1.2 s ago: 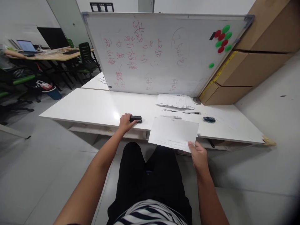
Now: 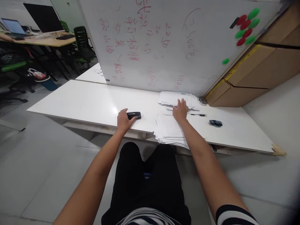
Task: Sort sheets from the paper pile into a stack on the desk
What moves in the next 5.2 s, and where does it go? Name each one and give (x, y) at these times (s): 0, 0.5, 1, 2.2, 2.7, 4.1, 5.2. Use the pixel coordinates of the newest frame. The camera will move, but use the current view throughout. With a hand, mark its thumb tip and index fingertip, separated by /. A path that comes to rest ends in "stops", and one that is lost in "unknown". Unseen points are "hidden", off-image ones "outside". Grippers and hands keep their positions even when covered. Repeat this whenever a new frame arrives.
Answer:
left hand: (136, 116)/(128, 109) (136, 116)/(131, 113) (136, 116)/(131, 113) (177, 149)/(180, 139) (179, 149)/(186, 138) (137, 116)/(134, 114) (137, 116)/(132, 115)
right hand: (175, 107)/(178, 100) (178, 108)/(175, 104) (177, 105)/(175, 105) (173, 118)/(174, 116) (174, 116)/(176, 116) (185, 110)/(180, 105) (180, 104)/(178, 106)

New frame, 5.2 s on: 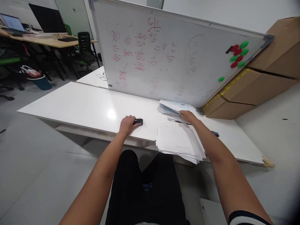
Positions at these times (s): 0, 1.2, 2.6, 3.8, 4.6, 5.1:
white sheets with handwriting: (175, 108) (177, 110) (177, 112) (177, 112) (176, 111) (199, 92)
left hand: (140, 124)/(135, 122) (139, 123)/(134, 122) (140, 122)/(134, 121) (140, 122)/(134, 121) (140, 122)/(134, 121) (140, 122)/(135, 115)
right hand: (180, 114)/(179, 115) (186, 114)/(187, 113) (178, 114)/(185, 111) (178, 112)/(185, 108) (183, 108)/(185, 106) (213, 87)/(212, 87)

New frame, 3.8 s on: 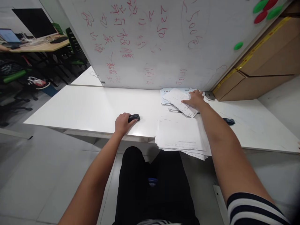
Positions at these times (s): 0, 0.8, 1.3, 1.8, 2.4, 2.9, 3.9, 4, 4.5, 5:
black stapler: (133, 117) (132, 118) (131, 119) (128, 120) (128, 120) (129, 121) (132, 126) (132, 128) (131, 125) (132, 125)
white sheets with handwriting: (180, 101) (178, 101) (207, 74) (192, 165) (187, 145) (198, 166) (142, 152) (141, 153) (145, 156) (144, 157)
left hand: (136, 119)/(130, 119) (136, 120)/(130, 119) (135, 119)/(130, 112) (173, 147)/(177, 142) (165, 134)/(164, 130) (140, 123)/(134, 114) (133, 126)/(132, 123) (131, 123)/(132, 124) (144, 115)/(138, 113) (143, 115)/(137, 114)
right hand: (180, 101)/(189, 95) (186, 95)/(188, 93) (220, 63)/(219, 62) (204, 144)/(206, 132) (201, 147)/(197, 143) (210, 180)/(204, 169) (162, 150)/(160, 150) (160, 152)/(158, 151) (152, 160)/(152, 156) (155, 159)/(152, 160)

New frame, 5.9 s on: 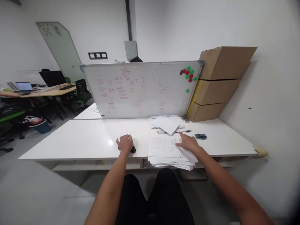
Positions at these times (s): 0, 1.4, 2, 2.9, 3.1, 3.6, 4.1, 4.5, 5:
white sheets with handwriting: (168, 146) (178, 151) stops
white sheets with faint writing: (169, 124) (183, 133) (233, 177) (170, 156) (159, 171) (163, 168) (180, 172) (190, 173) (199, 173)
pale blue printed form: hidden hidden hidden hidden hidden (147, 152) (166, 172) (162, 169) (148, 157)
left hand: (129, 136)/(130, 138) (131, 137)/(129, 139) (178, 165)/(172, 146) (158, 157)/(161, 157) (148, 166)/(152, 163) (151, 170)/(149, 162) (159, 180)/(163, 183) (147, 173)/(156, 170) (127, 164)/(136, 157)
right hand: (176, 142)/(178, 134) (204, 140)/(205, 141) (264, 212)/(266, 215) (183, 176)/(180, 175) (178, 194)/(174, 193) (181, 198)/(178, 194) (161, 206)/(165, 179) (183, 189)/(181, 174) (198, 189)/(200, 177)

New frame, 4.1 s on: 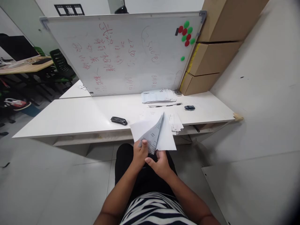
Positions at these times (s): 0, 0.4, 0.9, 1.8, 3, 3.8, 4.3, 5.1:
white sheets with faint writing: (164, 134) (174, 135) (181, 135) (154, 112) (156, 131) (157, 142) (149, 129) (140, 131)
pale blue printed form: (152, 135) (149, 133) (137, 125) hidden hidden hidden hidden hidden
left hand: (144, 140)/(150, 144) (134, 136)/(144, 135) (116, 130)/(126, 127) (130, 120)/(127, 114) (143, 144)/(137, 126) (128, 127)/(128, 120) (126, 121)/(124, 117) (124, 123)/(124, 120)
right hand: (147, 158)/(151, 141) (166, 146)/(166, 137) (178, 145)/(181, 138) (168, 123)/(166, 119) (165, 133)/(163, 127) (163, 154)/(162, 152) (156, 136)/(155, 135) (146, 136)/(146, 135)

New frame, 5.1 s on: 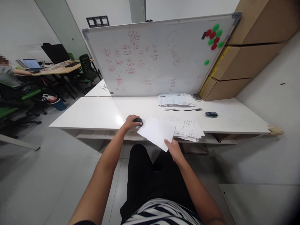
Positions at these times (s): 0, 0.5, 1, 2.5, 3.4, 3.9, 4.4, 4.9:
black stapler: (136, 121) (138, 121) (139, 124) (141, 118) stops
white sheets with faint writing: (157, 133) (157, 133) (153, 134) (176, 122) stops
left hand: (142, 123)/(141, 120) (142, 125)/(141, 122) (142, 118)/(141, 121) (142, 114)/(138, 117) stops
right hand: (164, 139)/(163, 138) (164, 139)/(163, 138) (159, 138)/(157, 138) (187, 118)/(192, 108) (175, 104)/(172, 104) (174, 105)/(173, 105) stops

